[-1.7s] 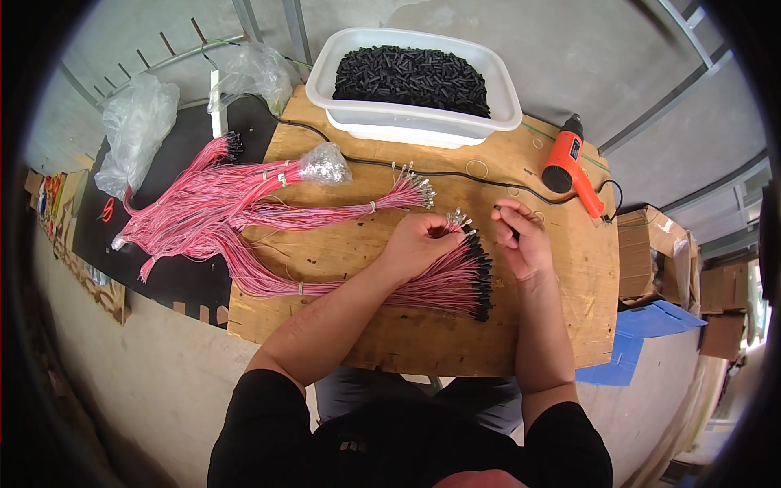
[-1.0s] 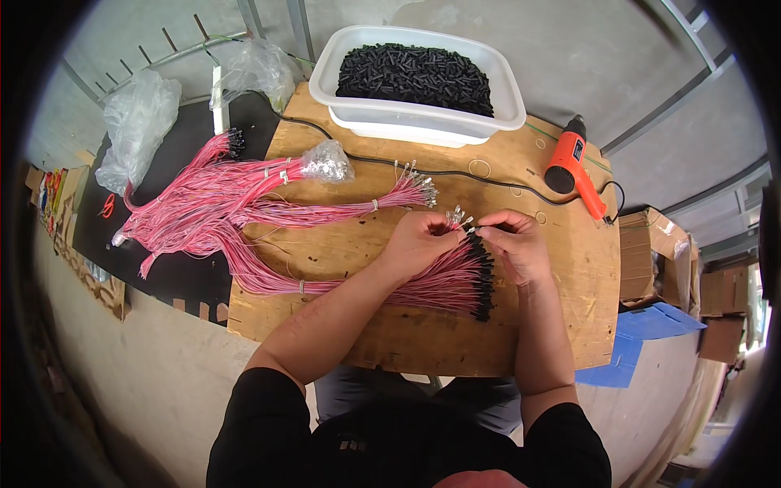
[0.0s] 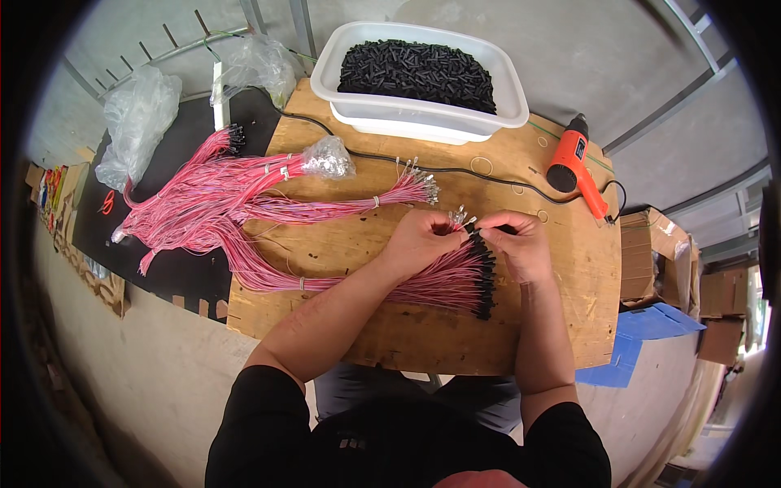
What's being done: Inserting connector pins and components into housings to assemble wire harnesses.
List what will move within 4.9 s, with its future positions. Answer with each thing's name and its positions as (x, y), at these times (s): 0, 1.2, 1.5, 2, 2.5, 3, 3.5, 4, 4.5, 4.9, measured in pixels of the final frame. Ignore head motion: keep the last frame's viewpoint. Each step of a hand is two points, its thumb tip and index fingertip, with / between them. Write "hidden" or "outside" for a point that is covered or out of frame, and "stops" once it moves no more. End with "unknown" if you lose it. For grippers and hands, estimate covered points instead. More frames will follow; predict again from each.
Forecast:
handful of small black sleeves: (508, 228) (507, 246) (507, 248) (508, 229) (519, 225) (512, 230) (517, 218) (521, 228) (513, 233) (508, 235)
right hand: (484, 232)/(482, 224) (491, 227)/(486, 227) (488, 228)/(483, 228) (483, 229)/(483, 226) (497, 218)/(492, 213) (484, 231)/(483, 226) (500, 219)/(495, 213) (521, 205)/(514, 197) (514, 206)/(503, 206) (500, 214)/(488, 198)

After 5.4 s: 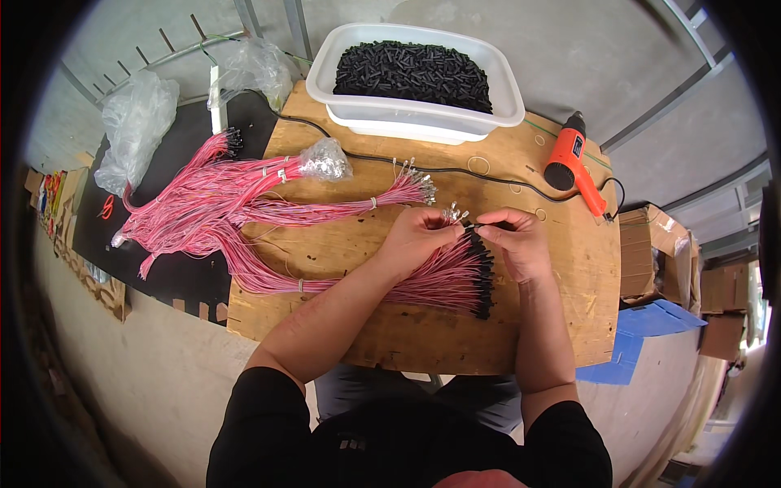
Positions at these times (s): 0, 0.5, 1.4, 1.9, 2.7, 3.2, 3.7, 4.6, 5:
handful of small black sleeves: (505, 226) (507, 225) (506, 226) (506, 227) (508, 225) (508, 225) (508, 245) (513, 240) (508, 227)
left hand: (460, 231)/(461, 231) (461, 231)/(461, 230) (458, 231)/(445, 231) (458, 237)/(447, 234) (460, 236)/(457, 231) (455, 232)/(455, 232) (459, 236)/(458, 236) stops
right hand: (481, 230)/(482, 217) (483, 227)/(480, 216) (483, 227)/(480, 217) (481, 228)/(479, 219) (483, 224)/(482, 217) (483, 224)/(481, 218) (492, 221)/(483, 222) (496, 218)/(489, 217) (486, 227)/(483, 222)

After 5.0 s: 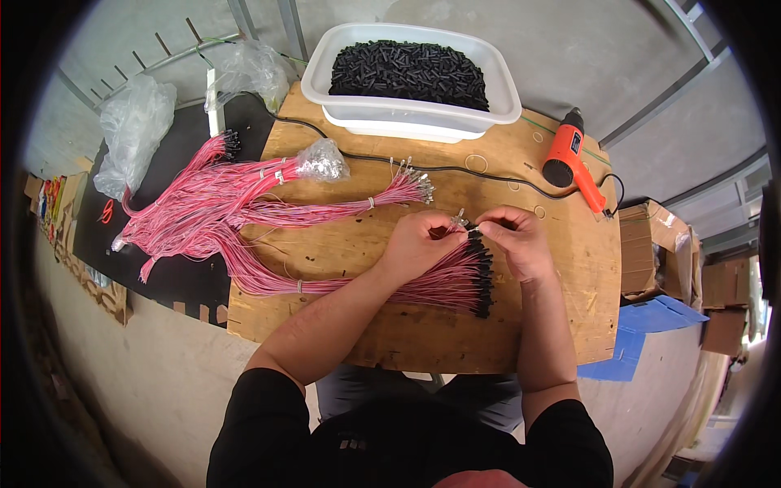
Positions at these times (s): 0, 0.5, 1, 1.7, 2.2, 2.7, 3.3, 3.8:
handful of small black sleeves: (506, 224) (500, 226) (521, 223) (502, 231) (503, 223) (504, 223) (502, 223) (481, 223)
right hand: (484, 225)/(481, 220) (478, 226)/(475, 224) (520, 202)/(516, 191) (493, 213)/(480, 203) (480, 223)/(481, 215) (482, 223)/(478, 212) (479, 224)/(477, 218) (488, 215)/(481, 215)

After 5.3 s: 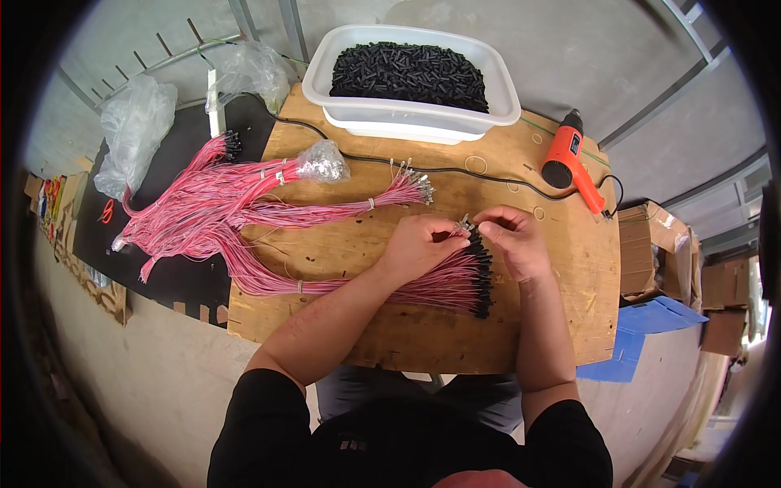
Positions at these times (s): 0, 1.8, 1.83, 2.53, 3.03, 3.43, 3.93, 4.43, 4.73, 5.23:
handful of small black sleeves: (504, 223) (519, 221) (519, 221) (517, 207) (478, 222) stops
right hand: (482, 223)/(478, 219) (525, 197)/(521, 189) (524, 198)/(519, 191) (520, 201)/(517, 189) (484, 224)/(486, 215) (481, 226)/(482, 216) (481, 226)/(481, 218) (481, 228)/(481, 222) (481, 230)/(479, 224) (484, 226)/(483, 216)

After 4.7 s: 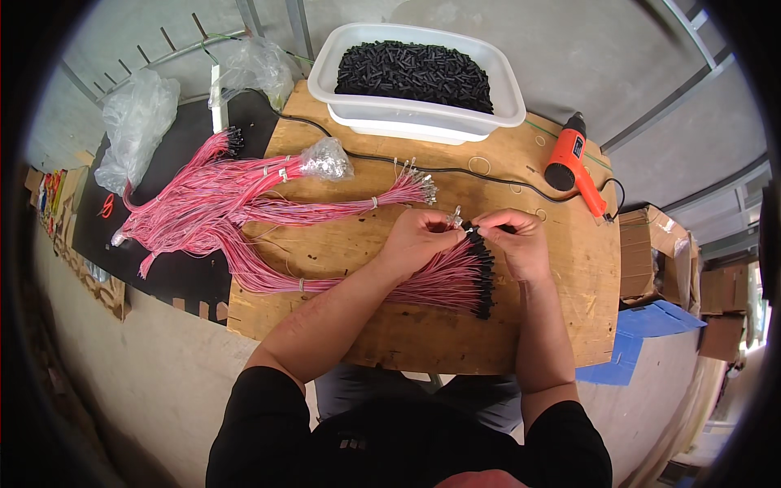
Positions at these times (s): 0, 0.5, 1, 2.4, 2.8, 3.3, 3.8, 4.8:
handful of small black sleeves: (476, 227) (479, 224) (483, 229) (483, 231) (484, 219) (472, 228) (515, 212) (477, 225)
right hand: (483, 230)/(482, 224) (486, 226)/(486, 217) (493, 220)/(486, 222) (492, 221)/(487, 222) (488, 221)/(486, 215) (475, 235)/(475, 231) (516, 208)/(517, 195) (482, 228)/(483, 219)

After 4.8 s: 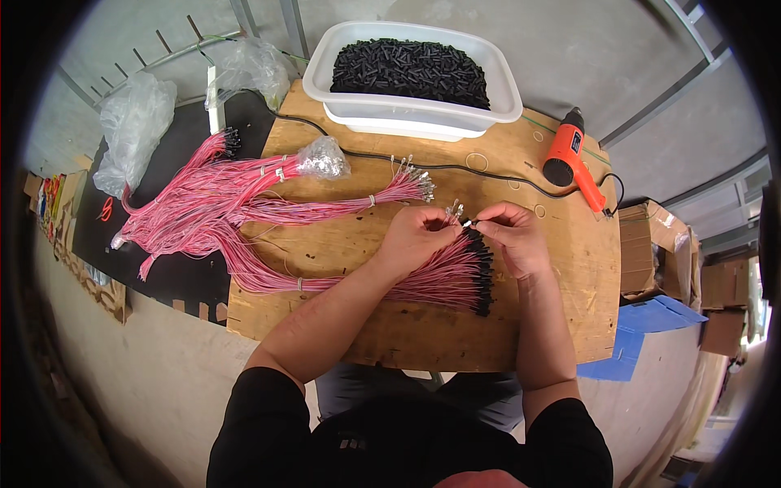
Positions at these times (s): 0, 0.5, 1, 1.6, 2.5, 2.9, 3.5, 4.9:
left hand: (456, 230)/(457, 230) (456, 233)/(456, 233) (456, 235)/(455, 234) (457, 236)/(456, 233) (460, 239)/(457, 235) (461, 240)/(459, 233) (463, 245)/(460, 232) (460, 239)/(458, 239)

